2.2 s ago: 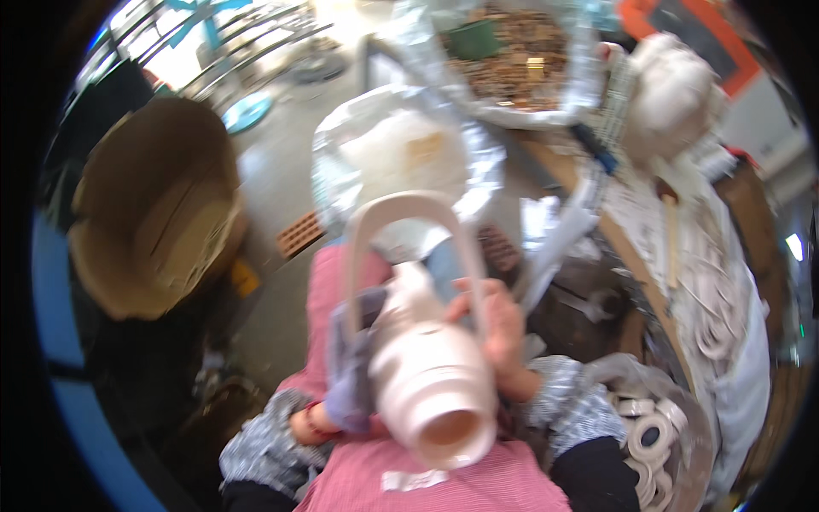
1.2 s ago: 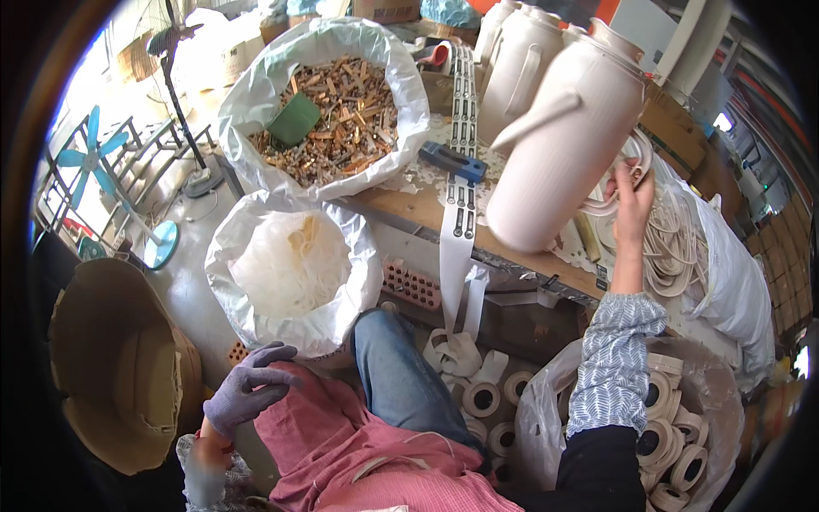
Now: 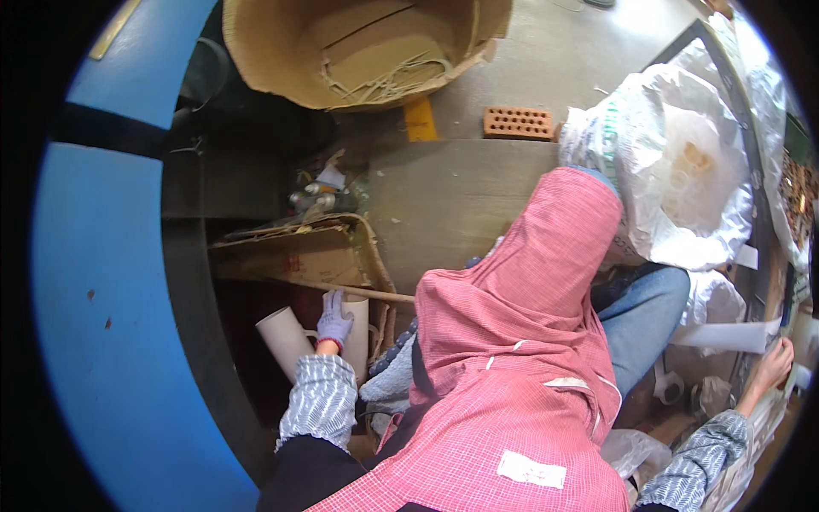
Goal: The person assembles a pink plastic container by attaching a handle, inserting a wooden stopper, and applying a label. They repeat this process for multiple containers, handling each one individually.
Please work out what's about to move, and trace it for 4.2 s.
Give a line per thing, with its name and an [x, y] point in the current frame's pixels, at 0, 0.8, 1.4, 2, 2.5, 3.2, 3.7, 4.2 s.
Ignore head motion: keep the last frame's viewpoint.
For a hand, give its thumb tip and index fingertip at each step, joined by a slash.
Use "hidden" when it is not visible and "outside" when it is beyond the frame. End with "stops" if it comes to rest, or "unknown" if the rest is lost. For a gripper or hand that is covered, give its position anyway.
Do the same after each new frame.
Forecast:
pink thermos shell: [352, 335] [665, 322] [654, 286] [655, 277] [648, 276] [642, 292] [651, 199] [560, 106]
black label sticker: hidden hidden hidden [651, 269] [646, 258] [624, 306] hidden hidden
left hand: [350, 315]/[339, 290] [581, 432]/[594, 431] [695, 178]/[691, 148] [659, 209]/[682, 186] [641, 258]/[685, 185] [703, 214]/[698, 153] [601, 87]/[576, 32] outside
right hand: [782, 342]/[786, 340] [625, 329]/[690, 273] [665, 368]/[681, 358] [671, 270]/[673, 275] [660, 265]/[666, 268] [674, 244]/[666, 229] [647, 207]/[640, 193] [684, 196]/[689, 200]

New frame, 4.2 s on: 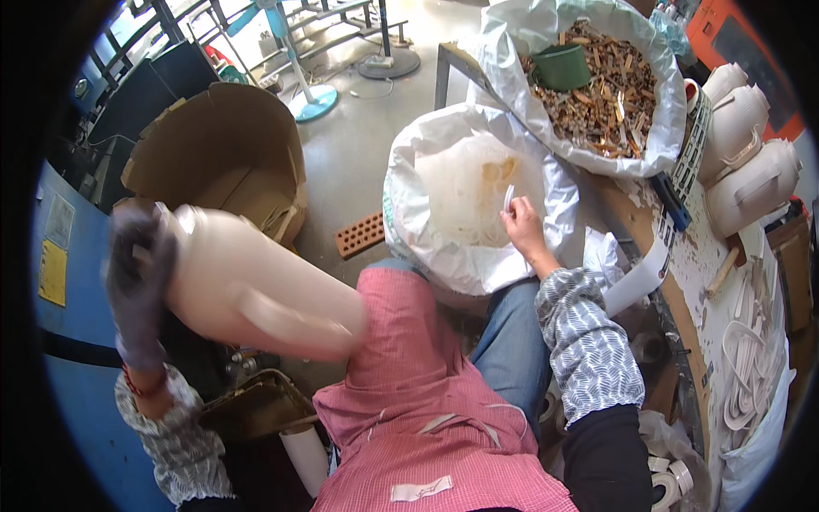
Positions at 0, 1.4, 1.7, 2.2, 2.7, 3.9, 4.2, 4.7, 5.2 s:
pink thermos shell: [256, 284] [497, 226] [566, 304] [532, 296] [555, 320] [418, 331] [413, 335] [412, 334] [401, 342]
white silicone ring: [509, 198] [629, 368] [658, 350] hidden hidden hidden hidden hidden hidden
left hand: [165, 243]/[148, 226] [464, 196]/[456, 125] [552, 324]/[593, 236] [559, 329]/[605, 257] [543, 343]/[583, 286] [362, 278]/[379, 242] [364, 270]/[371, 238] [363, 265]/[375, 239] [352, 260]/[359, 244]
right hand: [503, 213]/[510, 213] [624, 368]/[617, 369] [661, 364]/[656, 331] [567, 316]/[565, 308] [567, 344]/[560, 336] [535, 373]/[536, 373] [523, 377]/[524, 376] [518, 359]/[519, 359] [514, 362]/[516, 362]

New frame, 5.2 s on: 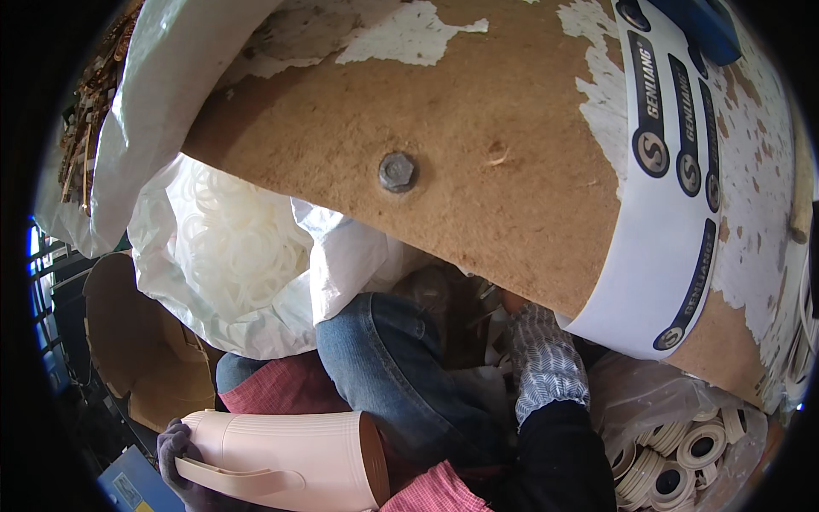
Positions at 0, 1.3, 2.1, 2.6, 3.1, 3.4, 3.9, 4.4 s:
pink thermos shell: [282, 461] [282, 459] [279, 445] [279, 453] [272, 451] [272, 447] [269, 449] [275, 437]
left hand: [193, 449]/[185, 435] [193, 444]/[187, 433] [188, 435]/[180, 422] [184, 447]/[172, 432] [179, 445]/[167, 430] [179, 446]/[169, 430] [182, 449]/[171, 434] [187, 442]/[176, 429]
right hand: [507, 275]/[509, 272] [486, 286]/[488, 282] [470, 299]/[474, 299] [473, 301]/[474, 299] [476, 319]/[477, 318] [472, 319]/[473, 320] [460, 290]/[459, 293] [460, 259]/[459, 261]

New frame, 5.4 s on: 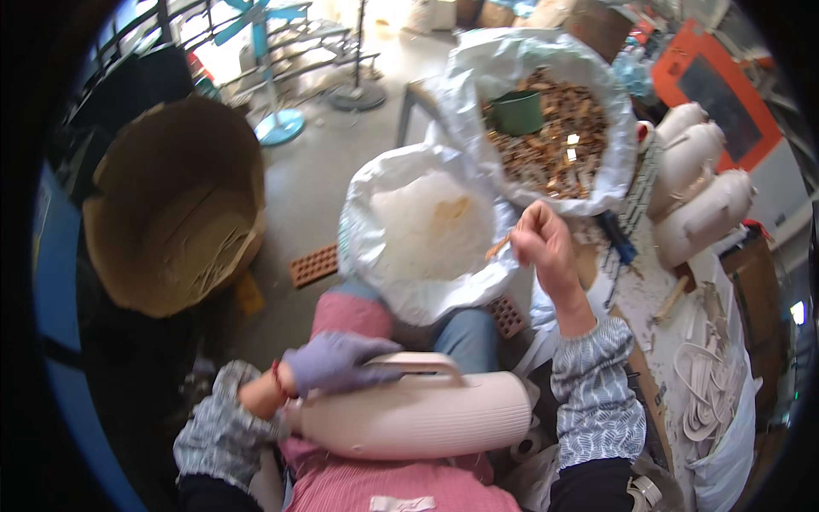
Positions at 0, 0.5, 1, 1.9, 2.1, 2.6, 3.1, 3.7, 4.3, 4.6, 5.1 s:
pink thermos shell: [409, 415] [394, 425] [396, 426] [400, 423] [404, 419] [423, 394] [402, 381] [388, 383] [354, 391] [362, 385] [368, 379]
copper trim strip: [499, 246] [405, 337] [430, 324] [397, 362] [398, 359] hidden hidden hidden hidden hidden hidden
copper trim strip: hidden hidden hidden hidden hidden hidden hidden [482, 212] [378, 398] [355, 436] hidden
left hand: [391, 375]/[395, 344] [383, 356]/[390, 331] [385, 380]/[392, 349] [390, 378]/[394, 363] [390, 373]/[394, 361] [401, 392]/[407, 364] [356, 409]/[377, 389] [375, 356]/[373, 331] [351, 439]/[340, 391] [346, 453]/[339, 425] [343, 447]/[355, 425]
right hand: [512, 232]/[518, 230] [418, 337]/[413, 318] [421, 339]/[414, 319] [410, 368]/[414, 360] [410, 367]/[415, 359] [538, 173]/[540, 170] [517, 183]/[526, 179] [498, 220]/[491, 201] [385, 404]/[377, 391] [369, 446]/[365, 436] [374, 427]/[378, 420]

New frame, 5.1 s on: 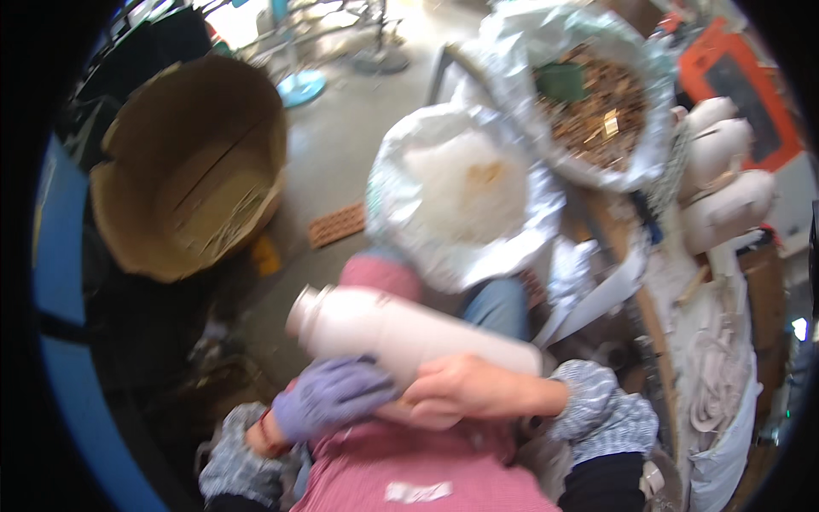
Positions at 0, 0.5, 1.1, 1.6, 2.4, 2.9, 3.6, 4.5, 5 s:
pink thermos shell: [409, 340] [429, 320] [468, 306] [480, 322] [394, 245] [442, 285] [400, 323] [458, 385] [458, 385]
copper trim strip: hidden hidden hidden hidden [336, 183] [380, 222] hidden hidden [510, 300]
green plastic cup: [561, 82] [559, 82] [652, 33] stops
round pink base cap: hidden hidden hidden [594, 466] [456, 428] [563, 268] hidden hidden hidden
pink U-shaped carry handle: hidden hidden hidden hidden hidden hidden hidden [703, 300] [583, 236]
left hand: [377, 415]/[394, 390] [422, 368]/[437, 336] [414, 332]/[426, 272] [359, 272]/[364, 241] [255, 249]/[273, 259] [291, 285]/[305, 281] [309, 342]/[299, 301] [546, 406]/[587, 365] [491, 330]/[490, 306]
right hand: [417, 392]/[420, 385] [574, 88]/[573, 76] [550, 218]/[547, 182] [606, 452]/[615, 448] [469, 466]/[454, 438] [547, 300]/[565, 268] [491, 284]/[474, 288] [669, 319]/[670, 308] [583, 326]/[567, 300]

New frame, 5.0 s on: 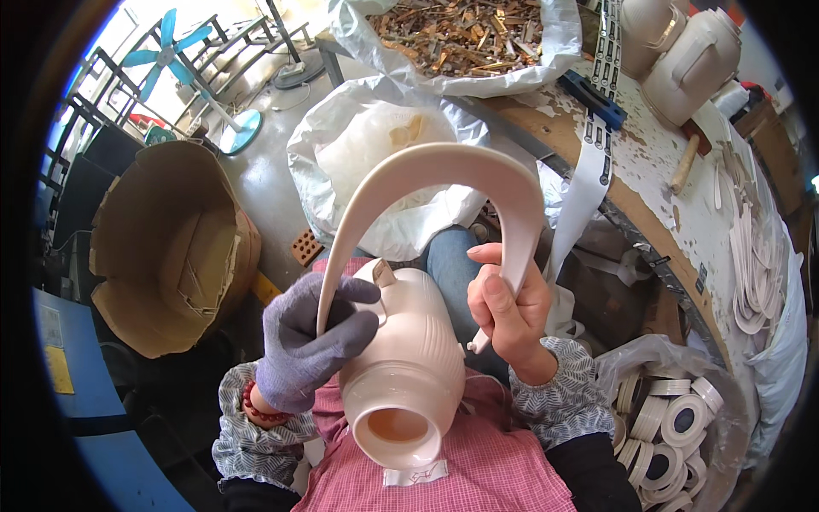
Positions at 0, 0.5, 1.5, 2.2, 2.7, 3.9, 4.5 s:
pink thermos shell: [402, 365] [408, 375] [653, 93] [692, 87] stops
copper trim strip: [383, 273] [358, 291] hidden hidden hidden hidden hidden
pink U-shaped carry handle: [448, 164] [365, 228] [521, 148] hidden hidden hidden hidden
pink thermos shell: hidden [236, 461] hidden hidden [301, 486] [345, 326] [388, 338]
left hand: [365, 314]/[362, 288] [355, 345]/[361, 341] [298, 319]/[308, 313] [263, 322]/[263, 311] [316, 465]/[307, 460] [397, 403]/[398, 386] [400, 250]/[354, 199]
right hand: [492, 274]/[469, 246] [439, 305]/[418, 287] [706, 123]/[694, 117] [603, 163]/[602, 148] [642, 151]/[645, 143] [430, 358]/[431, 266] [478, 385]/[515, 282]

